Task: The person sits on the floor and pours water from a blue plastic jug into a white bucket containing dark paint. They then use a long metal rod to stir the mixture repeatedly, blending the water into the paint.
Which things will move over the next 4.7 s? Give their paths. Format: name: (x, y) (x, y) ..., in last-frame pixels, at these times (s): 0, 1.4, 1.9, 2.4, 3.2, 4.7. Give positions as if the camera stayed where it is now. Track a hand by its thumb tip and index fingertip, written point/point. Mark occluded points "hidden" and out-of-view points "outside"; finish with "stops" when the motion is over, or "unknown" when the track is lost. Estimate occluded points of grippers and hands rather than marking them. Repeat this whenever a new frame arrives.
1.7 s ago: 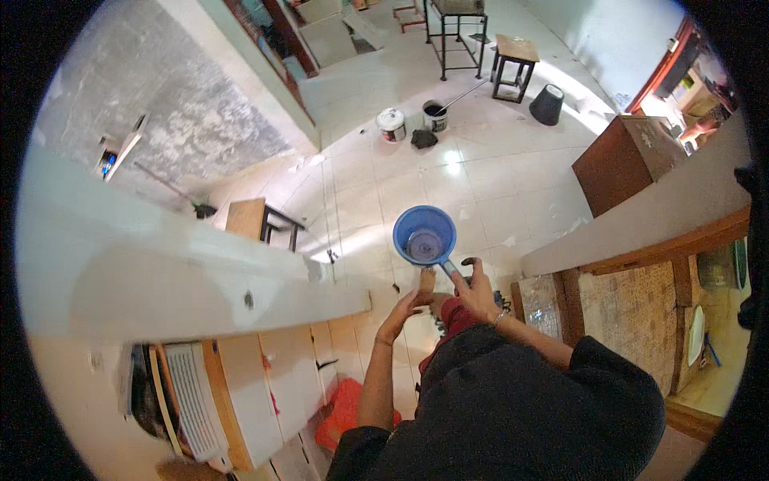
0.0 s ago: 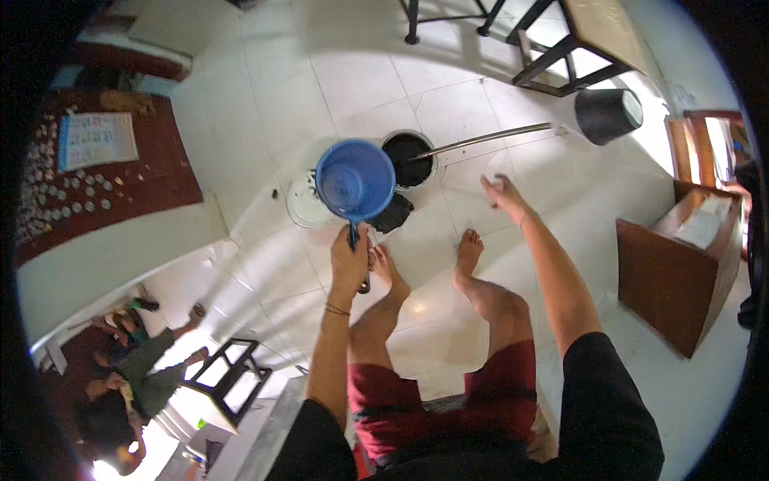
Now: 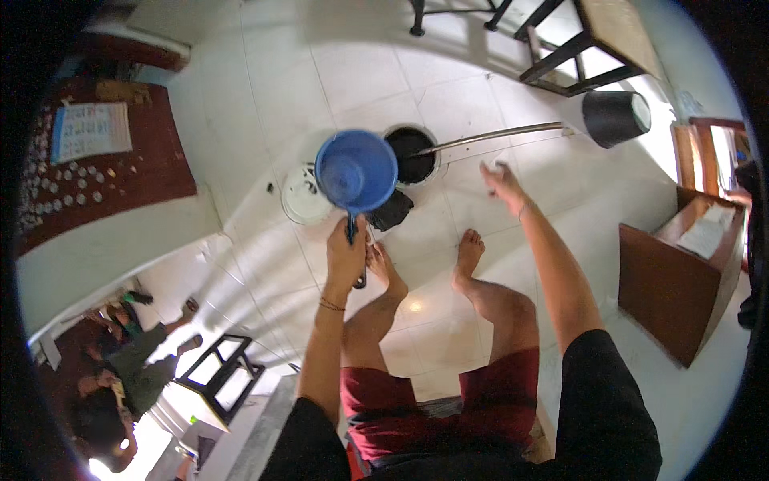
blue plastic jug with handle: (356, 173) (373, 154) (372, 152) (372, 152) (370, 149) (355, 160)
long metal rod: (481, 137) (435, 122) (432, 113) (429, 121) (431, 142) (428, 140)
left hand: (360, 217)/(362, 235) (377, 180)/(364, 190) (378, 179)/(362, 187) (378, 179)/(363, 184) (374, 173)/(364, 184) (354, 183)/(357, 196)
right hand: (482, 168)/(497, 165) (417, 136)/(425, 124) (418, 141)/(425, 133) (415, 148)/(418, 138) (408, 158)/(412, 151) (407, 153)/(413, 147)

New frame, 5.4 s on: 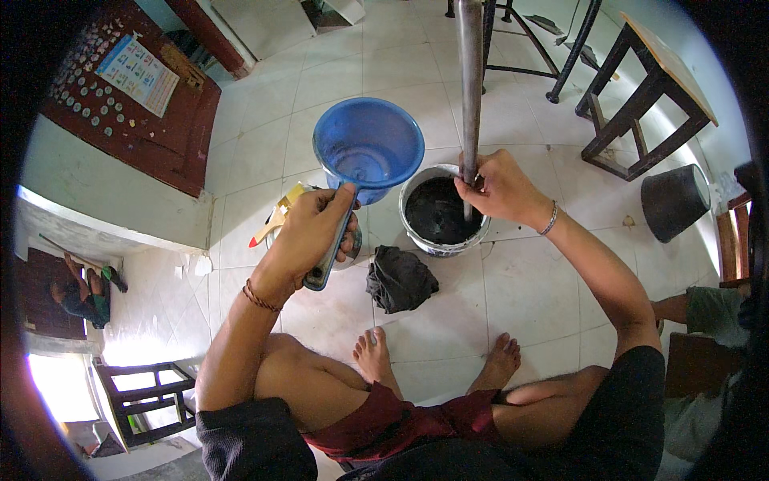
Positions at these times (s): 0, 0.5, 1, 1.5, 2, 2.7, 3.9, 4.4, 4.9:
blue plastic jug with handle: (368, 149) (372, 152) (379, 163) (360, 198) (373, 271) (385, 292) stops
long metal rod: (470, 147) (465, 153) (480, 147) (472, 145) (498, 160) (494, 167) (481, 153) (491, 159) (479, 149)
left hand: (355, 183)/(356, 215) (359, 187)/(360, 218) (368, 200)/(362, 232) (354, 254)/(339, 273) (358, 327)/(344, 330) (368, 341)/(358, 342) stops
right hand: (454, 183)/(464, 180) (453, 185)/(463, 182) (457, 181)/(467, 180) (456, 179)/(467, 178) (460, 180)/(475, 179) (446, 172)/(469, 178) (448, 159)/(472, 174) (455, 160)/(477, 176) (456, 158)/(475, 173)

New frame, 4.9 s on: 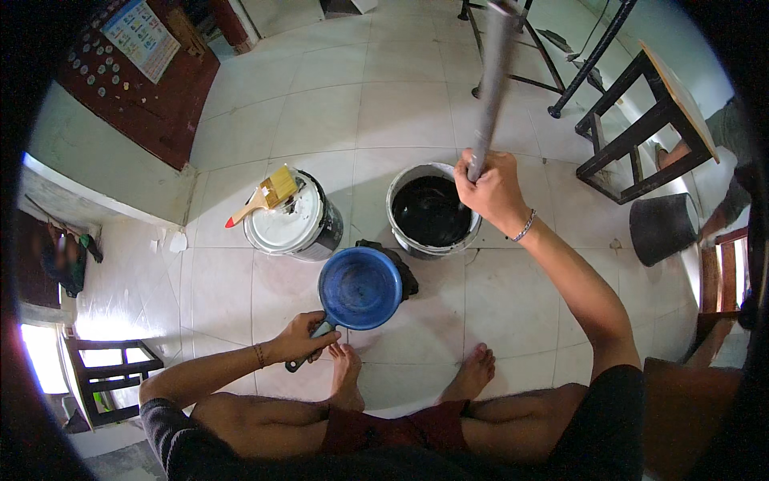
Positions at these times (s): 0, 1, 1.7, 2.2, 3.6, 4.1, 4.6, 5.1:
blue plastic jug with handle: (359, 289) (360, 289) (361, 289) (360, 289) (361, 286) (353, 275) (353, 267) (351, 262)
long metal rod: (481, 152) (475, 143) (504, 154) (497, 161) (477, 151) (465, 148) (473, 144) (508, 143)
left hand: (341, 335)/(330, 336) (340, 336)/(328, 337) (340, 335)/(329, 336) (339, 336)/(327, 336) (340, 334)/(329, 335) (336, 328)/(325, 329) (336, 322)/(328, 321) (335, 320)/(325, 319)
right hand: (455, 158)/(472, 176) (449, 156)/(467, 173) (465, 148)/(476, 170) (456, 149)/(472, 170) (452, 149)/(464, 170) (449, 153)/(466, 171) (451, 149)/(466, 171) (528, 52)/(546, 104)

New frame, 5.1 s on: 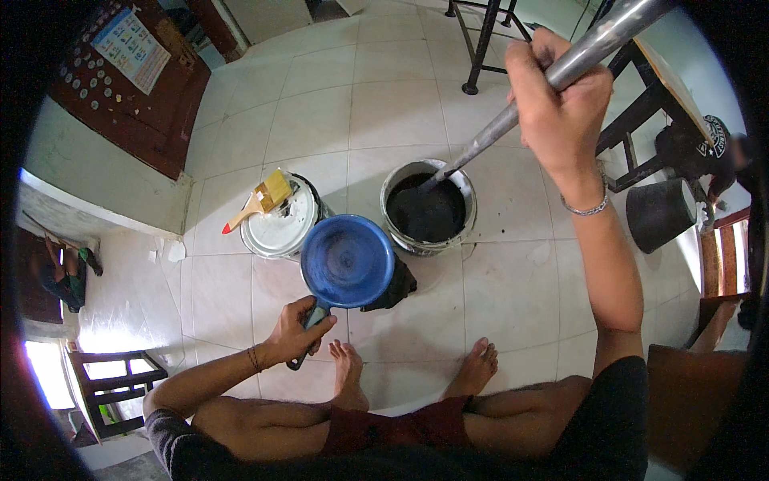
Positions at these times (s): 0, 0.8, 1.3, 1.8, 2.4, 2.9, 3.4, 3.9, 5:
blue plastic jug with handle: (347, 262) (346, 250) (345, 223) (334, 215) (335, 200) (358, 168) (379, 174) (381, 169) (343, 218)
long metal rod: (493, 132) (508, 127) (513, 123) (527, 110) (529, 112) (476, 123) (471, 119) (476, 118) (465, 145)
left hand: (334, 320)/(324, 320) (334, 311)/(322, 316) (327, 283)/(314, 298) (320, 276)/(311, 296) (319, 260)/(308, 282) (342, 222)/(325, 231) (366, 222)/(347, 222) (368, 220)/(351, 216) (333, 274)/(329, 291)
right hand: (507, 42)/(529, 92) (557, 26)/(579, 79) (589, 2)/(605, 49) unknown

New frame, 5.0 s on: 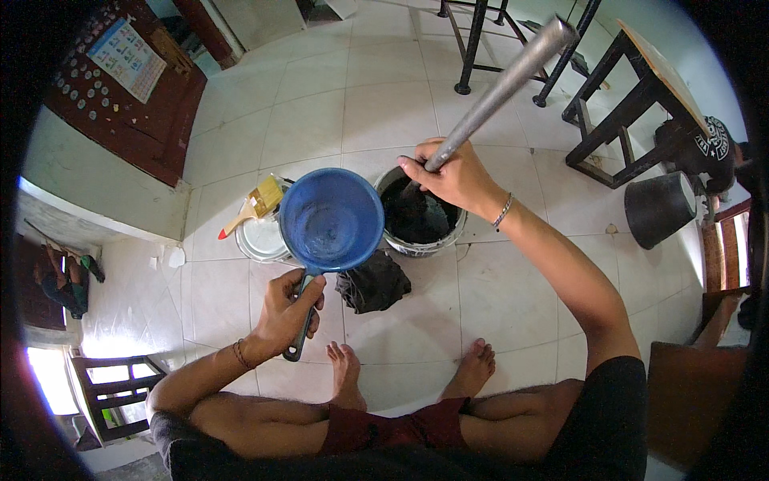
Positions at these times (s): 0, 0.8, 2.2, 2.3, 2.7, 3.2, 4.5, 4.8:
blue plastic jug with handle: (332, 221) (331, 249) (339, 277) stops
long metal rod: (451, 144) (450, 142) (451, 154) (448, 149) (457, 149) (455, 149) (469, 152) (464, 139)
left hand: (323, 277)/(320, 293) (325, 300)/(326, 313) (341, 325)/(335, 332) (341, 325)/(335, 332) (343, 327)/(335, 335) (343, 327)/(335, 330) (343, 326)/(335, 332) (345, 326)/(337, 338)
right hand: (404, 163)/(429, 172) (413, 161)/(438, 176) (420, 155)/(442, 169) (421, 160)/(443, 176) (426, 150)/(449, 169) (427, 153)/(449, 172) (427, 144)/(446, 164) (426, 142)/(440, 168)

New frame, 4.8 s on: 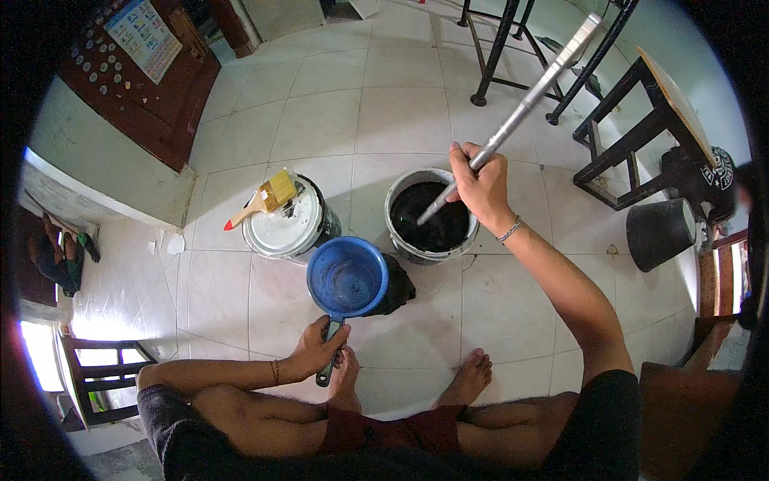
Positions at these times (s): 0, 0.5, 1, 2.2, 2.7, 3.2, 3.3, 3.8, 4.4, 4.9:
long metal rod: (487, 153) (490, 153) (492, 155) (473, 139) (485, 148) (483, 157) (472, 163) (459, 159) (455, 156) (470, 150)
right hand: (449, 152)/(460, 179) (451, 150)/(462, 174) (448, 148)/(462, 171) (442, 147)/(454, 172) (449, 148)/(459, 171) (443, 149)/(455, 172) (440, 155)/(454, 171) (438, 161)/(454, 175) (434, 164)/(450, 184) (445, 154)/(460, 178)

